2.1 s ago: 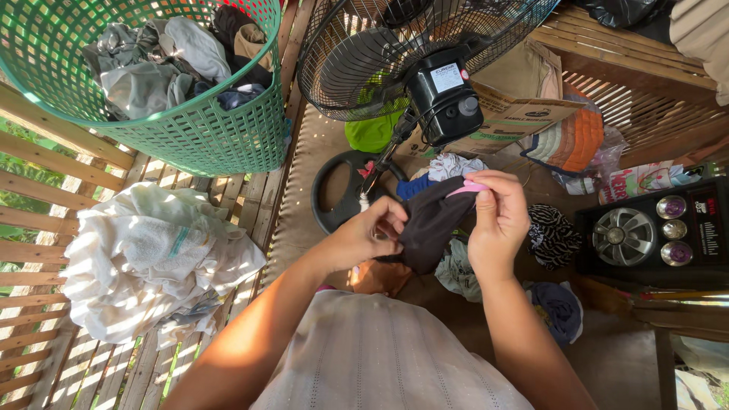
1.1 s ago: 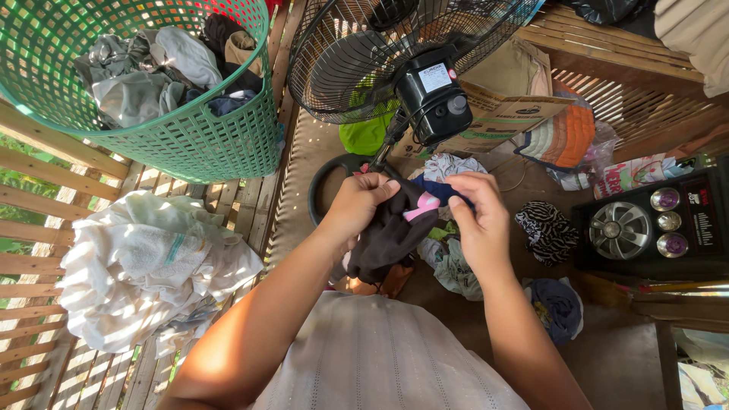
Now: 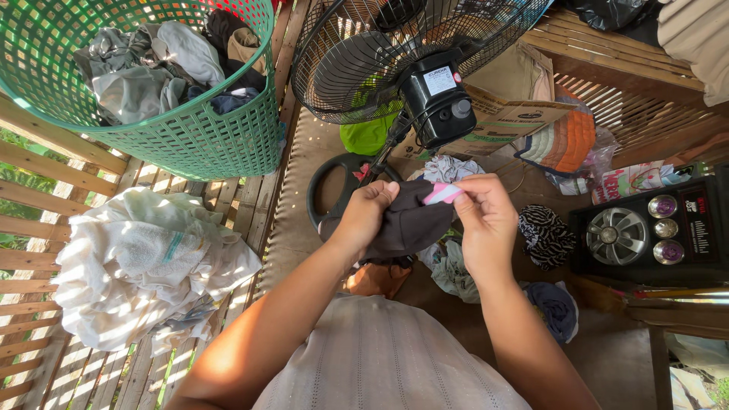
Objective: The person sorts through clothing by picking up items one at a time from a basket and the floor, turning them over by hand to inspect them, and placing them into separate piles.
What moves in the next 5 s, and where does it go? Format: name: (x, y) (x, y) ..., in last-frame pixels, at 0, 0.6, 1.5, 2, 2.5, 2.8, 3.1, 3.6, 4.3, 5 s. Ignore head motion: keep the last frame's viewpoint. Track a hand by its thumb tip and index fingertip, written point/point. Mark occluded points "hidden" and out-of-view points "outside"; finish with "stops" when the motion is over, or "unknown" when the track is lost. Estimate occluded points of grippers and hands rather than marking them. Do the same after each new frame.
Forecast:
dark shorts with pink and white side stripes: (408, 222) (435, 214) (419, 227) (401, 219) (393, 210) (401, 207) (409, 203) (419, 220) (400, 218) (402, 218)
left hand: (395, 183)/(402, 199) (425, 205)/(424, 198) (406, 173)/(412, 186) (395, 177)/(401, 189) (379, 174)/(391, 184) (371, 182)/(383, 189) (381, 203)/(387, 214) (415, 196)/(407, 190) (388, 183)/(396, 201) (379, 181)/(394, 195)
right hand: (455, 193)/(457, 189) (473, 191)/(474, 183) (454, 204)/(452, 196) (409, 224)/(409, 208) (412, 211)/(417, 207) (448, 179)/(443, 180) (480, 171)/(469, 171) (462, 185)/(450, 188) (430, 208)/(432, 198) (437, 199)/(437, 196)

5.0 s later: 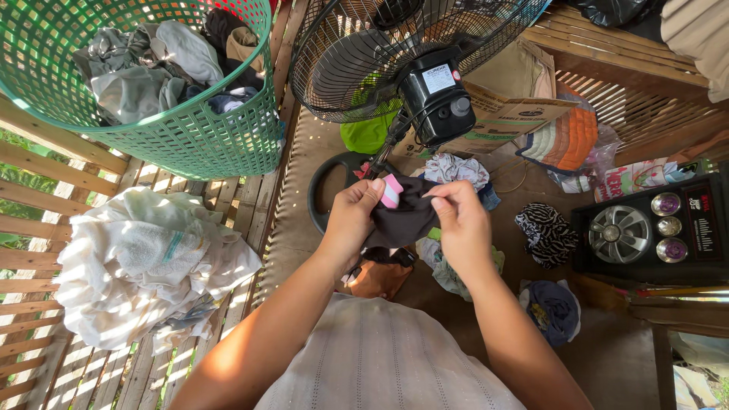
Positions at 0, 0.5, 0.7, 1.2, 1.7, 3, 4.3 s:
dark shorts with pink and white side stripes: (401, 216) (406, 214) (407, 209) (396, 217) (404, 231) (416, 225) (400, 222)
left hand: (379, 179)/(393, 193) (369, 183)/(378, 193) (366, 178)/(383, 184) (374, 172)/(389, 181) (404, 208)/(395, 202) (417, 193)/(414, 206) (391, 178)/(404, 191)
right hand: (436, 198)/(436, 195) (458, 200)/(463, 197) (460, 204)/(463, 200) (430, 219)/(436, 213) (438, 207)/(425, 198) (445, 207)/(431, 196) (437, 211)/(425, 206)

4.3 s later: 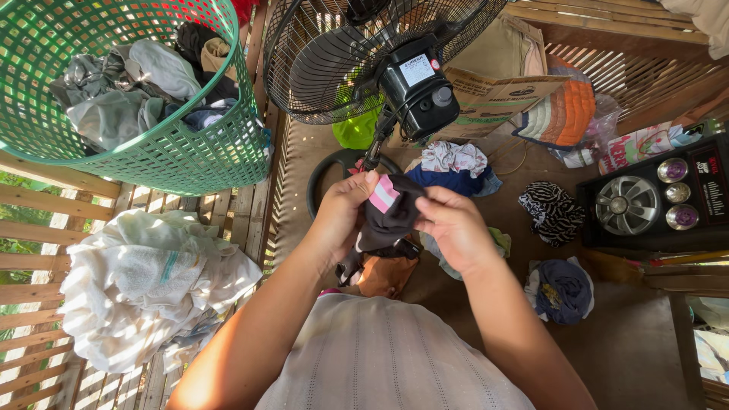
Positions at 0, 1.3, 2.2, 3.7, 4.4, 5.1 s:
dark shorts with pink and white side stripes: (387, 216) (391, 219) (452, 183) (430, 177) (422, 214) (398, 239)
left hand: (372, 173)/(387, 185) (384, 183)/(394, 185) (388, 229)/(385, 217) (387, 112)/(417, 116) (342, 219)/(324, 225) (425, 229)/(419, 217)
right hand: (423, 201)/(412, 198) (421, 211)/(426, 200) (553, 139)/(556, 133) (454, 237)/(445, 229) (488, 207)/(484, 184) (437, 223)/(446, 212)

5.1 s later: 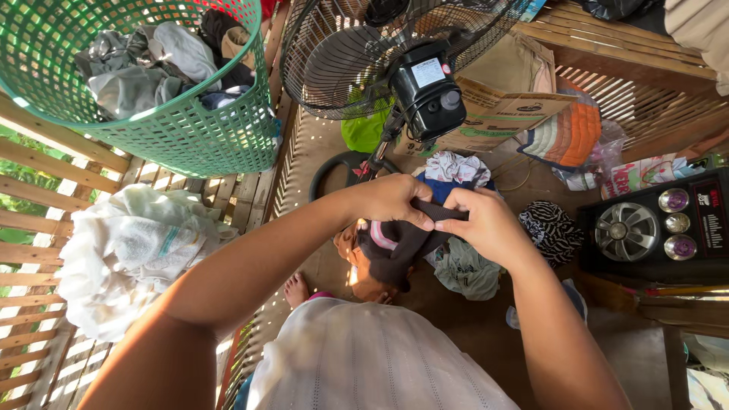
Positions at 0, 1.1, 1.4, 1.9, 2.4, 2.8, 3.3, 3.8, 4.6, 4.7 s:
dark shorts with pink and white side stripes: (401, 239) (357, 220) (376, 216) (446, 197) (472, 165) (488, 189) (555, 169) (514, 145) (465, 164) (451, 178)
left hand: (429, 231)/(423, 219) (326, 204)/(327, 186) (313, 171)/(323, 169) (378, 169)/(408, 155) (499, 125)/(539, 102) (594, 158)/(585, 125) (669, 111)/(661, 91) (544, 125)/(543, 104) (458, 152)/(452, 133) (461, 162)/(456, 144)
right hand: (441, 226)/(450, 216) (444, 245)/(434, 236) (446, 260)/(441, 236) (565, 209)/(554, 199) (625, 146)/(598, 141) (624, 143)/(613, 120) (632, 185)/(640, 167) (605, 194)/(609, 178) (556, 191)/(563, 175) (553, 185)/(560, 168)

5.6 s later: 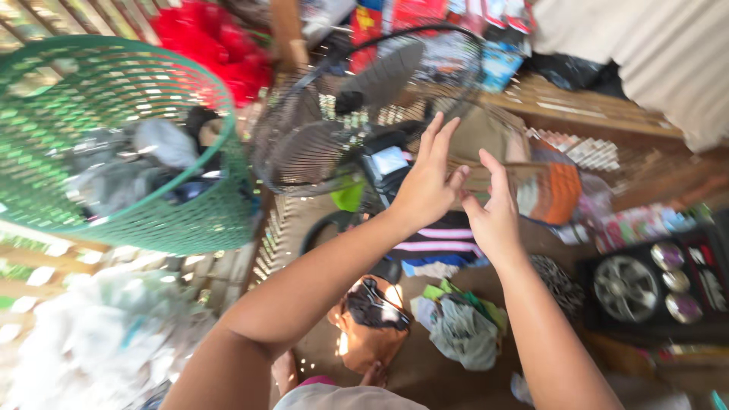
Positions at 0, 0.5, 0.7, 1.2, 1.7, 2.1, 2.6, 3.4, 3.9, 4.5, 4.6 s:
blue underwear: (194, 188) (194, 188) (194, 188) (194, 188) (194, 188) (201, 203) (125, 157) (73, 193) (193, 218) (182, 250) (185, 267)
left hand: (467, 170)/(456, 116) (211, 158)/(170, 105) (149, 172)/(107, 130) (146, 189)/(150, 180) (185, 185)/(184, 178) (191, 206)/(193, 200) (122, 116)/(119, 103) (22, 178)/(6, 138) (163, 240)/(160, 180) (120, 288)/(129, 248) (115, 282)/(124, 260)
right hand: (463, 194)/(483, 153) (253, 200)/(241, 151) (195, 210)/(176, 166) (176, 239)/(159, 194) (179, 240)/(167, 195) (182, 240)/(169, 198) (179, 236)/(160, 194) (196, 164)/(202, 140) (269, 231)/(256, 197) (262, 253)/(281, 243) (263, 256)/(279, 245)

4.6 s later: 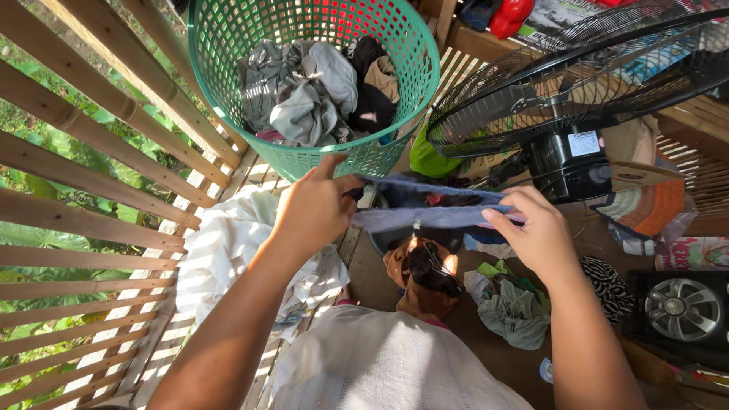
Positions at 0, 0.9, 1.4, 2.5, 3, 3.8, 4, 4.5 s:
blue underwear: (431, 208) (552, 297) (661, 320) (626, 264) (540, 209) (521, 202) stops
left hand: (351, 205)/(361, 186) (516, 262)/(521, 253) (619, 289)/(619, 282) (593, 250)/(604, 221) (539, 227)/(538, 201) (593, 207)/(599, 179) (623, 201)/(634, 168) (687, 167)/outside
right hand: (487, 212)/(501, 205) (583, 291)/(586, 281) (683, 338)/(686, 330) (634, 257)/(635, 248) (552, 208)/(551, 202) (599, 213)/(623, 186) (629, 202)/(659, 172) (698, 169)/outside

